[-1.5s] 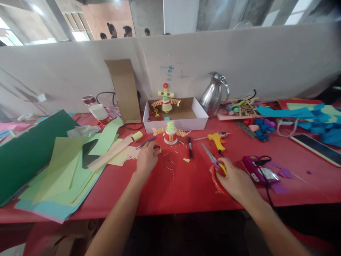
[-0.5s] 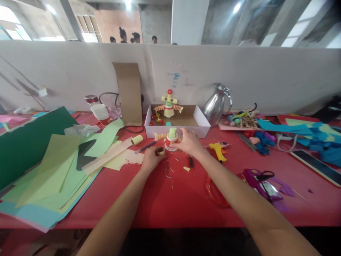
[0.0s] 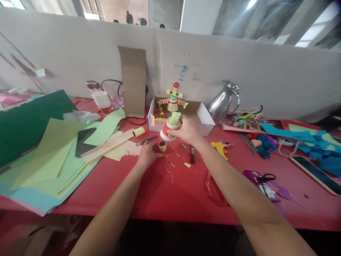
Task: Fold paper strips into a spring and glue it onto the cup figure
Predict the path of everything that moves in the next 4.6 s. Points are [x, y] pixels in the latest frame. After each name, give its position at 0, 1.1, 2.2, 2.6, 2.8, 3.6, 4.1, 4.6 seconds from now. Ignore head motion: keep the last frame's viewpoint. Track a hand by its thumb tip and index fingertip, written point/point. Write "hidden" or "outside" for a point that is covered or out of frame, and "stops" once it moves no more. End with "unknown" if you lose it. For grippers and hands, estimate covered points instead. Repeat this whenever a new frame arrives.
paper cup figure with spring arms and green spring neck: [171, 128] [163, 136] [163, 136] [163, 135] [163, 135] [172, 136] [176, 135] [176, 135]
short yellow cardboard tube: [163, 146] hidden [162, 150] [161, 151] [161, 151] [158, 144] [168, 160] [171, 165]
right hand: [168, 132]/[173, 121] [160, 139]/[166, 127] [202, 120]/[203, 113] [156, 136]/[169, 125] [157, 133]/[169, 126] [169, 136]/[177, 132] [175, 158]/[170, 159] [177, 161]/[174, 163]

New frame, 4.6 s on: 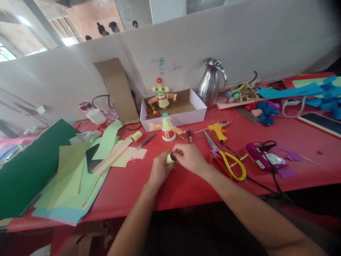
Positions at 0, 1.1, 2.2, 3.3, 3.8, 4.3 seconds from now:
red and yellow handled scissors: [219, 154] [225, 151] [182, 179] [191, 172] [190, 172] [194, 171]
short yellow cardboard tube: [170, 159] [152, 156] [152, 160] [159, 155] stops
left hand: [173, 162]/[174, 159] [161, 157]/[157, 160] [158, 159]/[155, 156] [166, 157]/[161, 150] [166, 158]/[161, 149] [166, 159]/[162, 152]
right hand: [173, 154]/[171, 156] [233, 164]/[231, 149] [181, 196]/[182, 171] [189, 186]/[190, 164] [188, 183]/[188, 167] [193, 180]/[190, 170]

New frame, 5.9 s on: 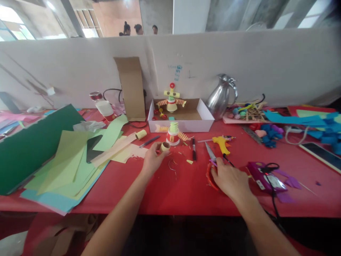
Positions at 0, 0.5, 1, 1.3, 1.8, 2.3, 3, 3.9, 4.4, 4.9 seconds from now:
red and yellow handled scissors: [214, 163] [222, 166] stops
paper cup figure with spring arms and green spring neck: [173, 134] [172, 135] [165, 137] [165, 137] [166, 138] [165, 138] [164, 138] [164, 139] [145, 145] [128, 150]
left hand: [168, 152]/[166, 146] [166, 150]/[162, 147] [164, 156]/[162, 150] [164, 156]/[163, 152] [162, 156]/[159, 150] [162, 156]/[161, 151] [163, 156]/[162, 152] [143, 171]/[146, 165] unknown
right hand: [215, 168]/[218, 166] [168, 138]/[176, 129] [162, 141]/[165, 130] [162, 142]/[164, 131] [164, 140]/[169, 121] [163, 143]/[166, 133] [161, 144]/[165, 132] [207, 171]/[203, 166] [191, 189]/[190, 193] [189, 190]/[188, 194]

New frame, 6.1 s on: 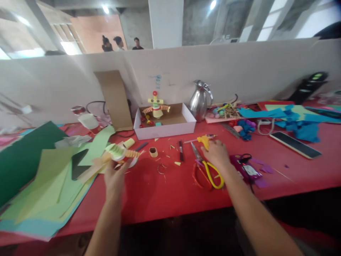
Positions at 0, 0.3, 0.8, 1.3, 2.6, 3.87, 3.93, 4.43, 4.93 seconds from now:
paper cup figure with spring arms and green spring neck: [120, 154] [137, 153] [143, 152] [149, 153] [147, 153] [149, 141] [150, 141] [150, 142] [149, 144]
yellow hot glue gun: [205, 141] [204, 140] [197, 158] [183, 167] [185, 160] [213, 142] [214, 142] [215, 139] [209, 145]
left hand: [132, 158]/[127, 156] [128, 151]/[140, 150] [133, 153]/[146, 151] [141, 154]/[153, 152] [138, 155]/[149, 152] [155, 146]/[149, 144] [155, 147]/[150, 145] [156, 148]/[149, 148] [153, 154]/[146, 145]
right hand: [202, 148]/[207, 146] [204, 145]/[206, 145] [192, 170]/[194, 179] [184, 181]/[181, 186] [180, 174]/[187, 183] [212, 145]/[207, 154] [212, 145]/[207, 153] [212, 141]/[211, 148] [209, 148]/[215, 143]

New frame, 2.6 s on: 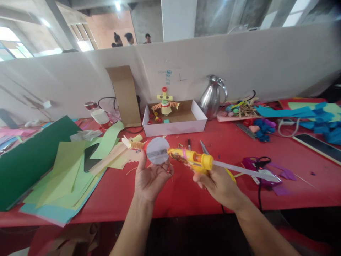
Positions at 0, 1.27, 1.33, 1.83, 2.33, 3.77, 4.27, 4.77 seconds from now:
paper cup figure with spring arms and green spring neck: [155, 149] [156, 137] [157, 138] [157, 139] [157, 140] hidden [154, 133] [157, 140]
short yellow cardboard tube: [162, 151] [162, 151] [162, 151] [162, 151] [162, 151] hidden [167, 139] [177, 149]
yellow hot glue gun: [196, 160] [228, 140] [228, 141] [229, 138] [219, 144] [222, 146] stops
left hand: [146, 151]/[157, 149] [162, 143]/[157, 141] [163, 144]/[157, 141] [164, 145]/[157, 144] [160, 151]/[153, 141] unknown
right hand: [190, 174]/[196, 183] [225, 145]/[219, 154] [226, 145]/[218, 152] [225, 141]/[223, 147] [220, 147]/[226, 143] [182, 186]/[182, 190] [180, 171]/[178, 167] [174, 154]/[180, 144]

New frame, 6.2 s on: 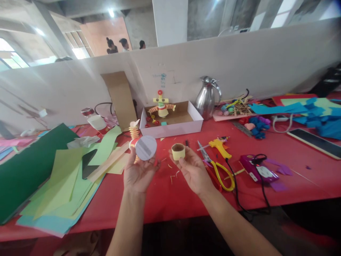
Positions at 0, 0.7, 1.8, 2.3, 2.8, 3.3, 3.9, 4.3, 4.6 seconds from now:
paper cup figure with spring arms and green spring neck: [142, 146] [152, 151] stops
short yellow cardboard tube: [178, 151] [181, 167] [178, 175] [137, 171] [79, 172] [157, 161] [160, 166] stops
yellow hot glue gun: [219, 146] [219, 146] [219, 146] [216, 143] [215, 144] [224, 135] [197, 165] [194, 167] [196, 170]
left hand: [134, 145]/[144, 145] [149, 145]/[152, 150] [178, 184]/[172, 172] [141, 178]/[131, 169] [81, 184]/[68, 178] [154, 167]/[154, 159] [156, 170]/[157, 159] stops
right hand: [179, 157]/[177, 146] [179, 171]/[179, 163] [177, 181]/[176, 172] [206, 153]/[207, 144] [216, 150]/[217, 147] [220, 142]/[216, 143] [199, 174]/[206, 190] [197, 174]/[206, 192] [197, 179]/[207, 194]

